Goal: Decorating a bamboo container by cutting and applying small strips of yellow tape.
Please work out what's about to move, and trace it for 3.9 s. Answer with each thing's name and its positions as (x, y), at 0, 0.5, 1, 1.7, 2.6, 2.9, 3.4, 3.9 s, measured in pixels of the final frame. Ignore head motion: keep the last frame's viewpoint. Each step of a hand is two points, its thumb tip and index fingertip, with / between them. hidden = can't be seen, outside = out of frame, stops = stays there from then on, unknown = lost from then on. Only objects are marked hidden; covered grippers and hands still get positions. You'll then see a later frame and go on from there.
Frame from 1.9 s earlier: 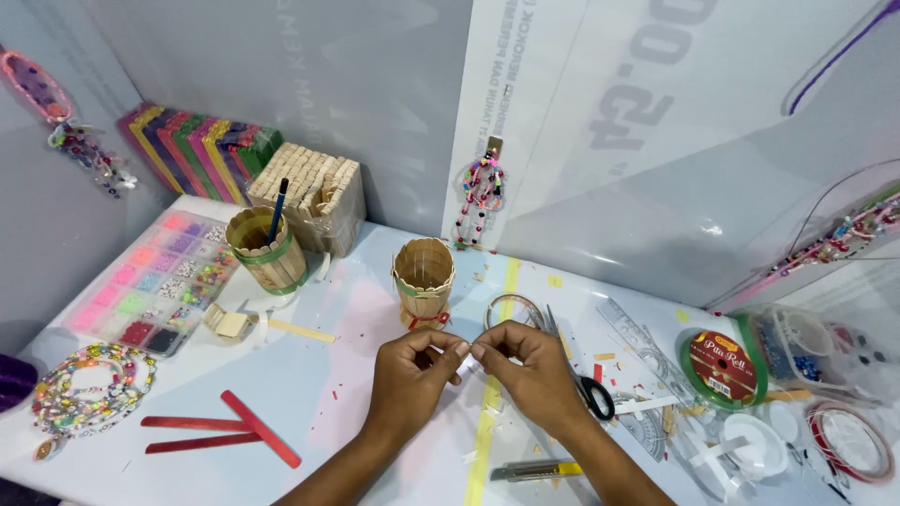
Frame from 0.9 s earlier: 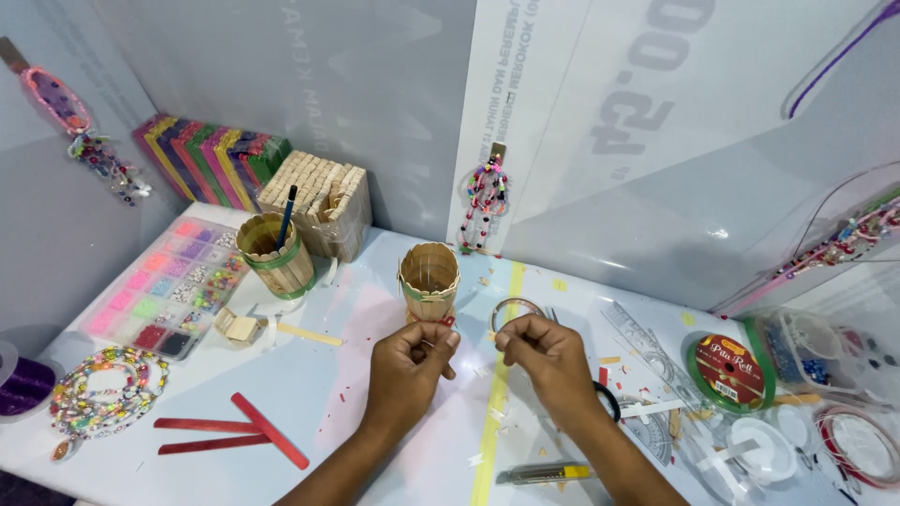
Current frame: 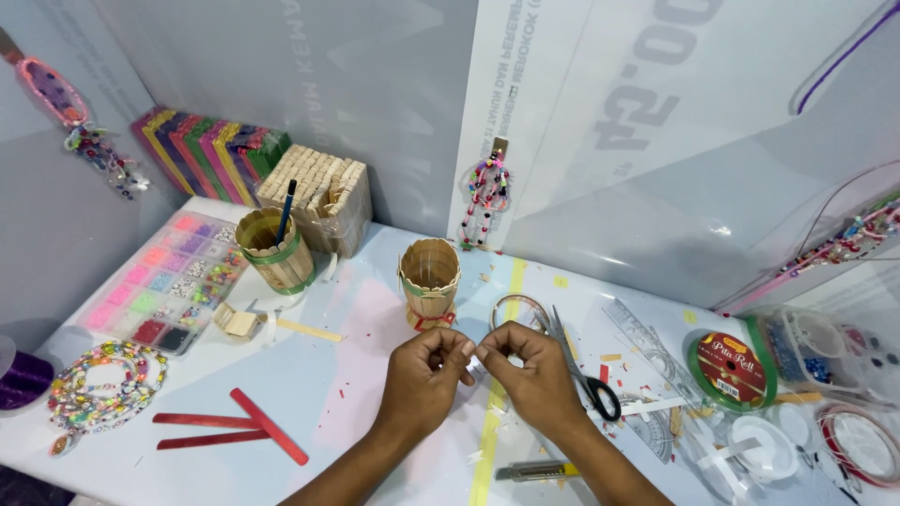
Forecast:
yellow utility knife: (541, 471) (541, 471) (541, 471) (542, 464) (566, 410) (557, 412) stops
small pale yellow strip: (474, 351) (475, 353) (480, 348) (478, 342) (507, 377) (510, 380) stops
left hand: (470, 344)/(471, 358) (471, 343)/(472, 350) (479, 348)/(480, 351) (472, 343)/(476, 351) (500, 376)/(506, 384) (503, 377)/(509, 386) stops
right hand: (477, 347)/(485, 362) (482, 347)/(486, 359) (482, 346)/(486, 357) (515, 474)/(525, 466) (541, 407)/(532, 388) (533, 410)/(519, 379) stops

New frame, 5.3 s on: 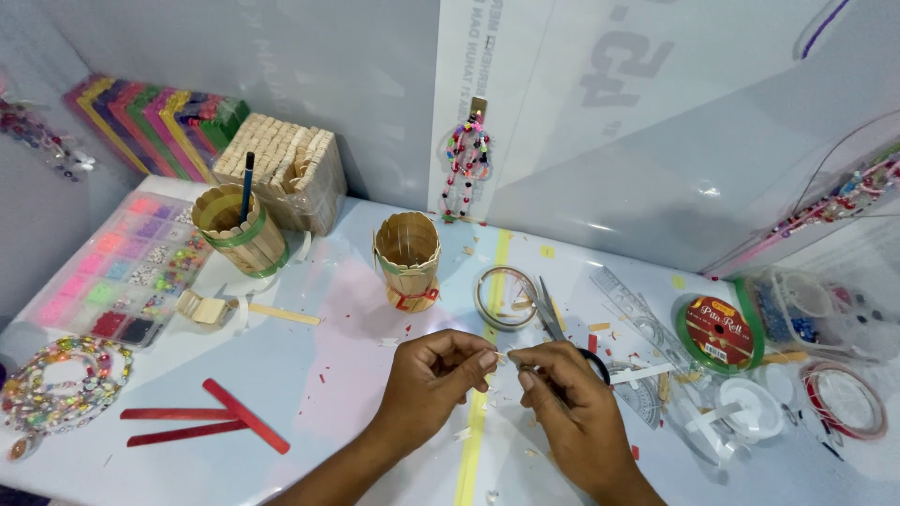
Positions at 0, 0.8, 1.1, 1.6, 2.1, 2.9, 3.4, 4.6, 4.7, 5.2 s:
yellow utility knife: (548, 382) (559, 446) (565, 428) (566, 388) (584, 373) (571, 373) stops
small pale yellow strip: (501, 357) (511, 374) (494, 375) (502, 369) (490, 379) (492, 385) (490, 388) (503, 375) (505, 375) (506, 369)
left hand: (494, 359)/(493, 360) (499, 381)/(507, 383) (491, 388)/(501, 359) (501, 374)/(501, 378) (485, 374)/(486, 385) (489, 382)/(490, 395) (493, 382)/(488, 397) (497, 373)/(496, 381) (504, 378)/(501, 372) (508, 381)/(508, 358)
right hand: (528, 380)/(512, 355) (523, 378)/(519, 396) (524, 380)/(521, 390) (530, 375)/(507, 362) (539, 383)/(515, 371) (531, 382)/(503, 378) (528, 382)/(503, 378) (525, 385)/(513, 372) (524, 377)/(516, 368) (526, 379)/(519, 366)

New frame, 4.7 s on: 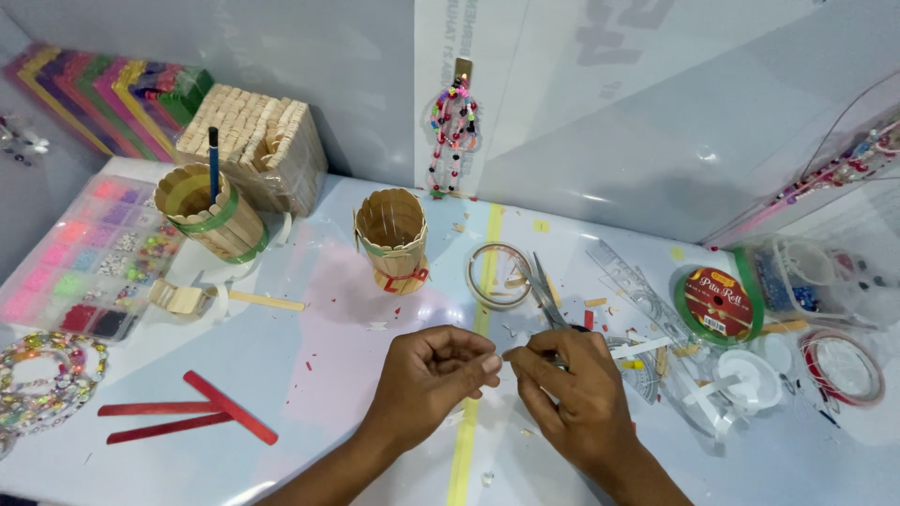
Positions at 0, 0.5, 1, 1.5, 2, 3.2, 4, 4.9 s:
yellow utility knife: (565, 364) (567, 362) (570, 363) (573, 388) (565, 387) (558, 393) (553, 398) (551, 398)
right hand: (519, 362)/(510, 353) (520, 363)/(513, 351) (516, 364)/(512, 353) (526, 366)/(515, 338) (528, 370)/(511, 347) (523, 376)/(498, 347) (512, 384)/(495, 354) (514, 382)/(499, 366)

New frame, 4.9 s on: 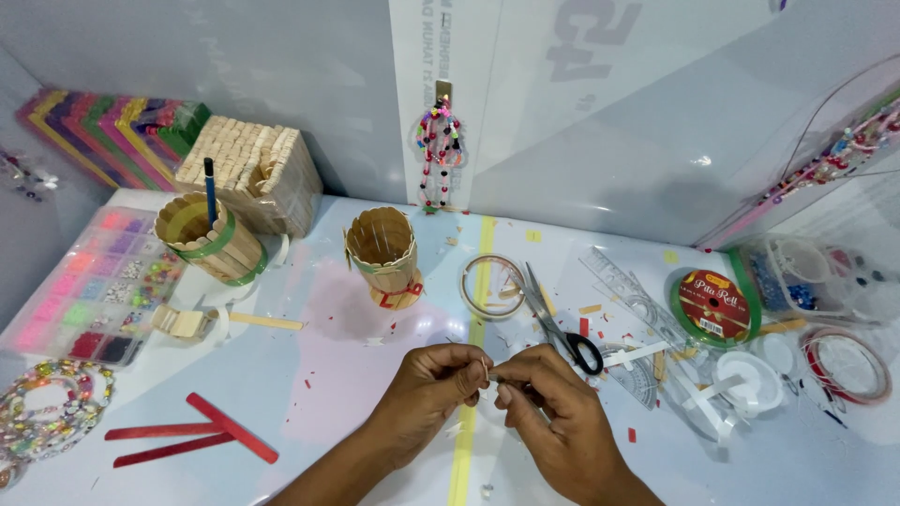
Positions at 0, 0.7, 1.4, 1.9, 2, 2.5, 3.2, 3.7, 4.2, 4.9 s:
left hand: (484, 368)/(490, 368) (489, 368)/(494, 360) (495, 377)/(497, 356) (494, 378)/(499, 358) (495, 376)/(497, 357) (490, 373)/(493, 363) (492, 378)/(491, 367) (501, 379)/(499, 364) (499, 378)/(498, 364) (491, 374)/(489, 357)
right hand: (504, 390)/(489, 375) (506, 386)/(491, 373) (512, 382)/(495, 370) (512, 383)/(496, 370) (513, 380)/(497, 367) (509, 386)/(491, 366) (510, 387)/(496, 369) (513, 384)/(501, 367) (516, 382)/(503, 364) (509, 387)/(499, 354)

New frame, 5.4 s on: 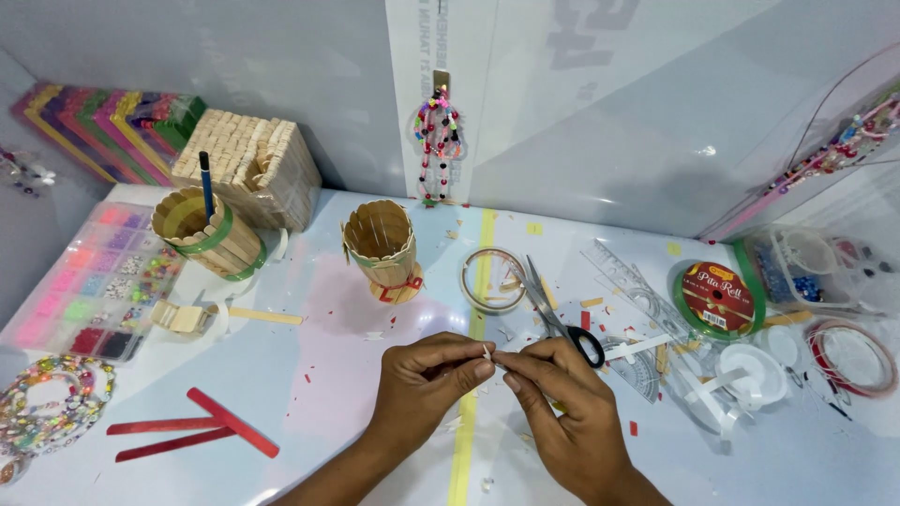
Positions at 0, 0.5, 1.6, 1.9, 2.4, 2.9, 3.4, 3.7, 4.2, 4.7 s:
yellow utility knife: (548, 398) (546, 403) (549, 395) (549, 391) (550, 391) (555, 381) (562, 388) (566, 397) (529, 388) hidden
small pale yellow strip: (488, 351) (491, 356) (496, 360) (495, 359) (489, 363) (472, 349) (451, 328) (452, 329) (445, 334) (455, 335)
left hand: (490, 369)/(491, 350) (495, 368)/(494, 352) (496, 369)/(497, 355) (491, 367)/(497, 353) (487, 371)/(498, 351) (468, 357)/(485, 341) (447, 337)/(463, 321) (447, 337)/(463, 321) (443, 343)/(455, 334) (457, 345)/(464, 337)
right hand: (510, 377)/(498, 350) (507, 379)/(499, 348) (511, 377)/(499, 352) (511, 375)/(497, 352) (510, 378)/(492, 360) (520, 363)/(511, 326) (502, 361)/(483, 338) (489, 369)/(481, 358) (477, 371)/(481, 345) (455, 357)/(463, 350)

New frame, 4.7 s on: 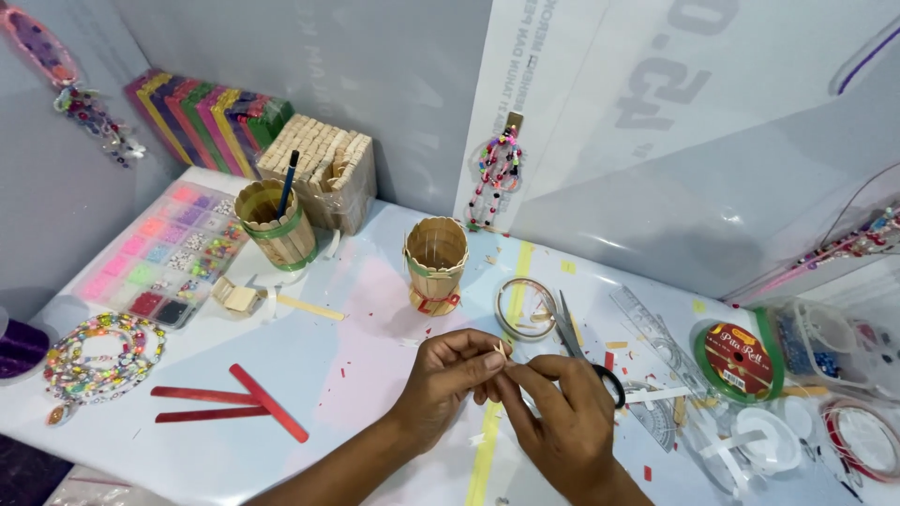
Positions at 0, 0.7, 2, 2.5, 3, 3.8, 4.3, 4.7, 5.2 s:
wooden stick container with green and red trim: (436, 264) (436, 264) (443, 287) (444, 291) (446, 298) (457, 281) (465, 283) stops
small pale yellow strip: (501, 350) (506, 342) (491, 309) (490, 309) (482, 327) (487, 303) (471, 276) (480, 265) (475, 269)
left hand: (500, 361)/(505, 355) (485, 351)/(504, 339) (415, 264)/(423, 266) (420, 268)/(423, 273) (415, 272)/(415, 275) (458, 274)/(459, 252) (474, 287)/(475, 246) (478, 282)/(468, 224) (461, 274)/(458, 272)
right hand: (500, 370)/(512, 364) (517, 346)/(519, 340) (500, 314)/(503, 315) (502, 320)/(500, 312) (493, 335)/(493, 326) (496, 313)/(496, 305) (480, 280)/(477, 268) (486, 271)/(484, 261) (487, 274)/(487, 262)

